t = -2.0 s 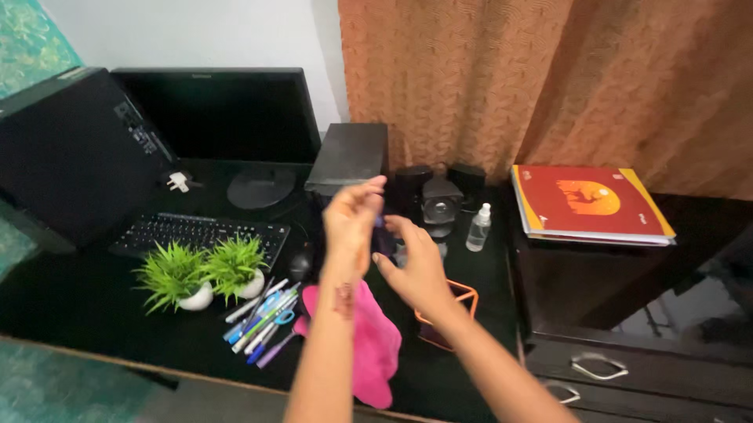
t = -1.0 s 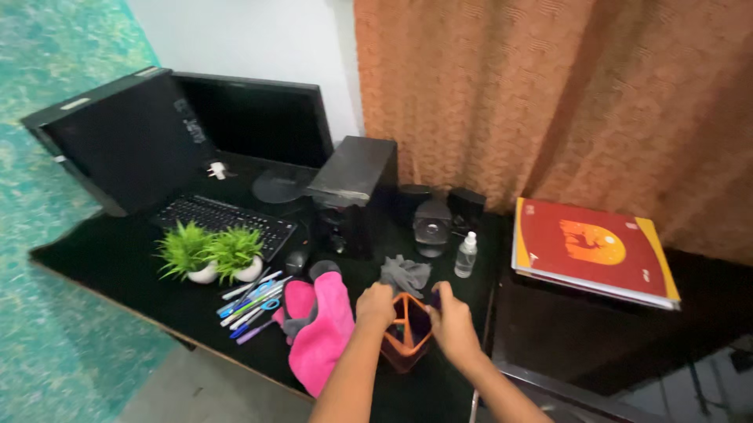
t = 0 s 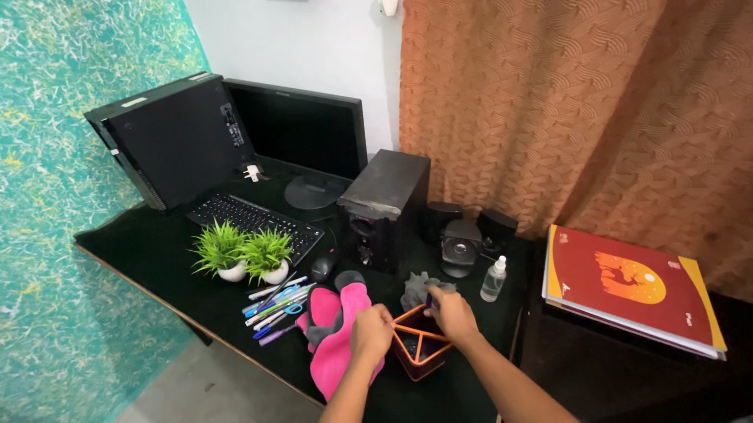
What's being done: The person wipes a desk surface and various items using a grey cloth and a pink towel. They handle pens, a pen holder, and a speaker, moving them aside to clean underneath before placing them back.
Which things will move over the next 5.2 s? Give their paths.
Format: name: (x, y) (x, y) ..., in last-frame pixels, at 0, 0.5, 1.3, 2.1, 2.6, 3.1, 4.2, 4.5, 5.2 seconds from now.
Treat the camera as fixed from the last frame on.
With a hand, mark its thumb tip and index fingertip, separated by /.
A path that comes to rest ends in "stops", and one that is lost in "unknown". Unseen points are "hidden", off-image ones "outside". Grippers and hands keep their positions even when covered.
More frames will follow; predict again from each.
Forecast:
orange-rimmed mesh pen holder: (421, 342) (422, 336) (434, 333) (423, 330) (423, 328) (426, 331) (435, 330) stops
pink and grey towel: (334, 335) (334, 335) (334, 335) (334, 335) (334, 335) (334, 335) (345, 332) (350, 308) (317, 256)
small dark green keychain-like item: hidden hidden hidden (448, 321) (440, 325) (434, 318) hidden hidden hidden
slim black pen: hidden hidden hidden hidden hidden hidden (274, 266) (281, 279) (302, 256)
left hand: (394, 323)/(390, 324) (406, 321)/(402, 313) (408, 322)/(409, 314) (405, 318)/(402, 314) (404, 316)/(403, 311) (399, 307)/(409, 304) (257, 289)/(263, 287) (270, 295)/(276, 287) (298, 265)/(300, 256)
right hand: (427, 314)/(428, 288) (425, 339)/(422, 339) (414, 344)/(415, 340) (468, 298)/(473, 299) (447, 296)/(448, 291) (444, 295)/(439, 292) (335, 314)/(342, 297) (349, 284)/(353, 268) (324, 226)/(340, 203)

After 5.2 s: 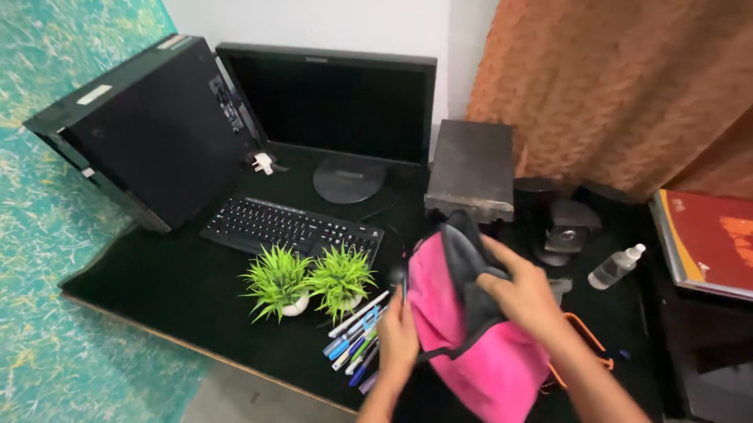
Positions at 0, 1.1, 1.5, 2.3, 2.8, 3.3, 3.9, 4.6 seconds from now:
orange-rimmed mesh pen holder: (581, 350) (581, 350) (576, 355) (600, 370) (599, 364) stops
pink and grey towel: (473, 320) (548, 395) (548, 395) (548, 395) (548, 395) (508, 389) (494, 356) (541, 330)
slim black pen: (404, 289) (630, 313) (649, 334) (627, 350) hidden hidden hidden hidden
light purple pen: (368, 382) (368, 382) (368, 382) (368, 382) (368, 382) (382, 352) (398, 317) (442, 288)
left hand: (406, 305)/(399, 289) (621, 326)/(618, 328) (569, 343)/(563, 332) (578, 367)/(583, 356) (575, 350)/(562, 333) (402, 369)/(402, 354) (397, 319)/(393, 300) (452, 312)/(449, 282)
right hand: (479, 279)/(483, 236) (666, 305)/(655, 301) (667, 329)/(668, 315) (625, 346)/(621, 331) (624, 345)/(618, 321) (467, 380)/(466, 319) (495, 304)/(498, 286) (556, 261)/(568, 256)

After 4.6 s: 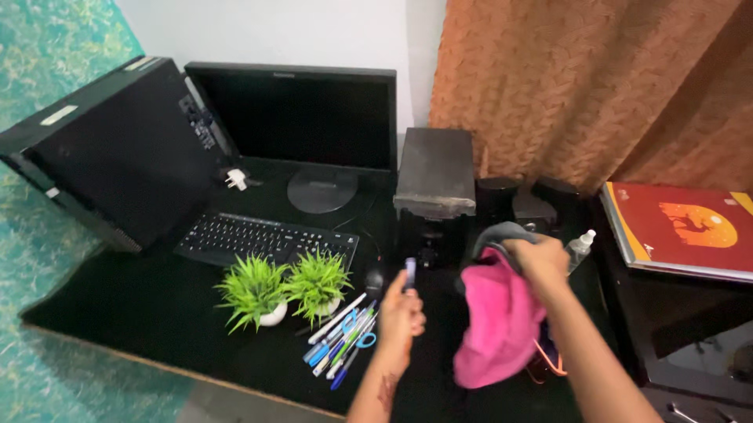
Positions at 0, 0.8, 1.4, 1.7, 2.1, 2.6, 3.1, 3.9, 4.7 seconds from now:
pink and grey towel: (500, 305) (476, 327) (451, 345) (440, 335) (447, 316) (489, 323) (459, 318) (429, 279) (531, 292)
light purple pen: (409, 282) (405, 307) stops
clear pen with dark cap: hidden hidden hidden (371, 287) (446, 298) (410, 290) (419, 279) stops
white pen with blue tip: (337, 318) (337, 318) (337, 318) (337, 318) (337, 318) (337, 318) (322, 329) (432, 297) (409, 283)
left hand: (420, 303)/(415, 276) (368, 329)/(366, 325) (362, 332)/(357, 323) (380, 286)/(377, 280) (449, 294)/(455, 290) (401, 306)/(400, 303) (357, 310)/(357, 295) (404, 253)/(426, 240) (422, 298)/(401, 286)
right hand: (509, 244)/(519, 240) (463, 262)/(472, 255) (429, 273)/(439, 260) (419, 263)/(426, 256) (454, 241)/(466, 239) (492, 257)/(507, 255) (450, 264)/(461, 257) (425, 223)/(432, 229) (549, 231)/(552, 239)

